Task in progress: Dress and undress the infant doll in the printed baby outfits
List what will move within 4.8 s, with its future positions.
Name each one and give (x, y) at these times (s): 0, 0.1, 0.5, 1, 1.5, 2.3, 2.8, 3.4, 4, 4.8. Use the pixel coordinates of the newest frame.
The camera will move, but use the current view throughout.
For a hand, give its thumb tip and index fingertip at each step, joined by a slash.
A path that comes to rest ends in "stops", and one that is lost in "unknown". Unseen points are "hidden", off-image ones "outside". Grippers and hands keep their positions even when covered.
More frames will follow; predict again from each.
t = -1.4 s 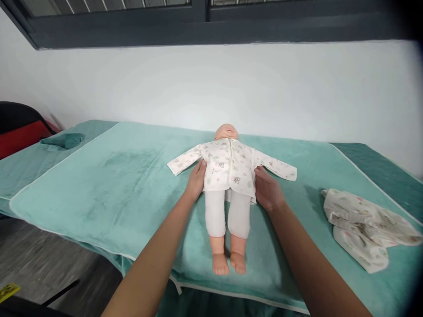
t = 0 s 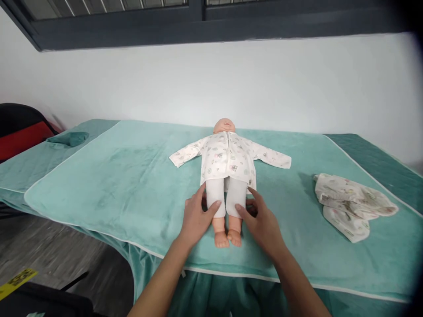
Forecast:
infant doll in printed shirt: (227, 164) (227, 163) (227, 154) stops
printed white baby pants: (350, 203) (350, 203) (350, 203) (350, 203) (354, 196) (223, 222) (218, 219) (221, 207) (210, 204) (190, 209)
left hand: (216, 200)/(208, 184) (217, 198)/(208, 181) (216, 184)/(210, 170) (214, 187)/(209, 174) (216, 202)/(216, 188) (222, 212)/(226, 184) (205, 174)/(193, 174) (230, 149)/(219, 160) (196, 149)/(191, 152) (176, 129)/(179, 139)
right hand: (240, 204)/(248, 189) (238, 202)/(246, 186) (240, 187)/(247, 176) (247, 201)/(248, 193) (340, 214)/(349, 204) (248, 227)/(235, 231) (247, 170)/(252, 176) (243, 160)/(259, 167) (246, 188)/(257, 180) (222, 200)/(226, 198)

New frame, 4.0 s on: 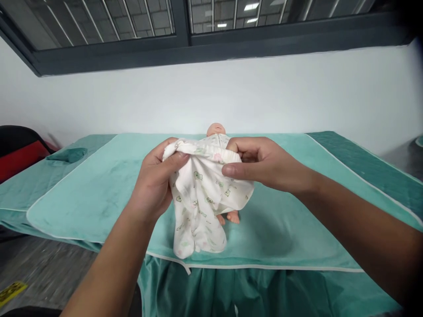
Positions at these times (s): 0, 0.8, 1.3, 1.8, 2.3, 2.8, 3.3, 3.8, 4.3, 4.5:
printed white baby pants: (204, 192) (185, 199) (198, 199) (203, 204) (204, 206) (208, 206) (203, 212) (209, 219) (217, 222) (223, 222)
left hand: (190, 152)/(187, 155) (175, 139)/(177, 147) (208, 173)/(207, 165) (219, 193)/(218, 182) (199, 169)/(206, 161) (207, 190)/(212, 174) (206, 186)/(211, 177) (214, 199)/(220, 187) (219, 204)/(223, 195) (225, 202)/(227, 196)
right hand: (225, 174)/(235, 171) (209, 184)/(215, 187) (206, 158)/(209, 165) (213, 161)/(211, 164) (211, 191)/(207, 193) (219, 173)/(210, 169) (210, 209)/(209, 208) (220, 184)/(213, 185) (226, 193)/(218, 193) (233, 199)/(226, 197)

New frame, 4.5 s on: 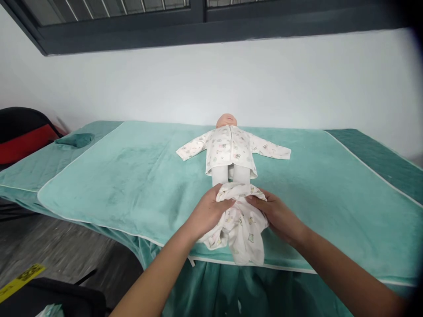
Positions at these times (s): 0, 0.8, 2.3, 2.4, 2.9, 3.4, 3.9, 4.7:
printed white baby pants: (238, 220) (244, 236) (225, 195) (224, 194) (224, 197) (226, 199) (221, 191) (244, 208)
left hand: (238, 198)/(239, 191) (247, 209)/(248, 211) (230, 167)/(229, 163) (229, 169)/(226, 164) (232, 170)/(229, 170) (230, 167)/(230, 167) (219, 164)/(222, 162) (226, 192)/(227, 190)
right hand: (247, 195)/(238, 192) (254, 210)/(252, 210) (251, 170)/(250, 164) (244, 173)/(243, 163) (231, 170)/(228, 169) (231, 173)/(226, 171) (226, 189)/(221, 182) (231, 183)/(226, 187)

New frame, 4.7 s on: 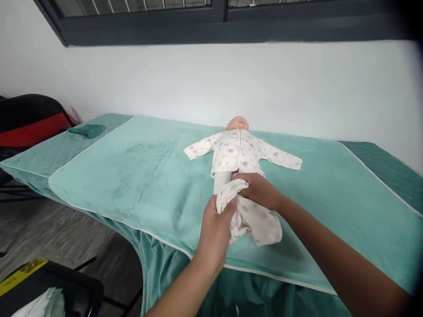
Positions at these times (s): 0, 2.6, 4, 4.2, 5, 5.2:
infant doll in printed shirt: (237, 159) (187, 174) stops
printed white baby pants: (247, 214) (204, 222) stops
white diaper: (41, 305) outside hidden outside stops
left hand: (236, 198)/(235, 195) outside unknown

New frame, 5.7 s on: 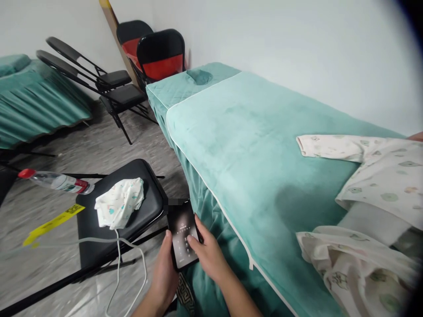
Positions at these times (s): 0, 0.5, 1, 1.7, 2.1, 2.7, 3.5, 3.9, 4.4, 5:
black smartphone: (184, 235) (185, 236) (184, 236) (186, 237) (186, 238) (186, 238) (187, 239) (189, 240) stops
right hand: (189, 239)/(194, 213) (195, 236)/(196, 214) (183, 251)/(195, 213) (198, 257)/(195, 217) (198, 254)/(196, 216) (197, 253)/(195, 216) (198, 251)/(197, 219) (201, 238)/(198, 222) stops

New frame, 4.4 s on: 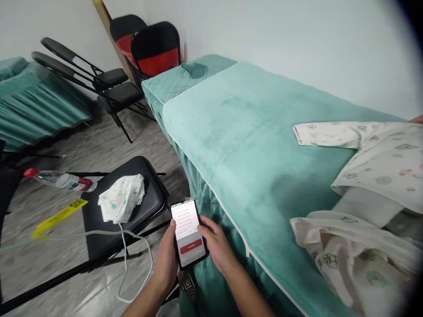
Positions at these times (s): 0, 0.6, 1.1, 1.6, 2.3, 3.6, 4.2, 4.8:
right hand: (198, 225)/(194, 216) (198, 227)/(194, 216) (198, 226)/(194, 216) (196, 227)/(193, 215) (194, 241)/(191, 214) (191, 244)/(190, 213) (192, 235)/(191, 214) (192, 237)/(192, 214)

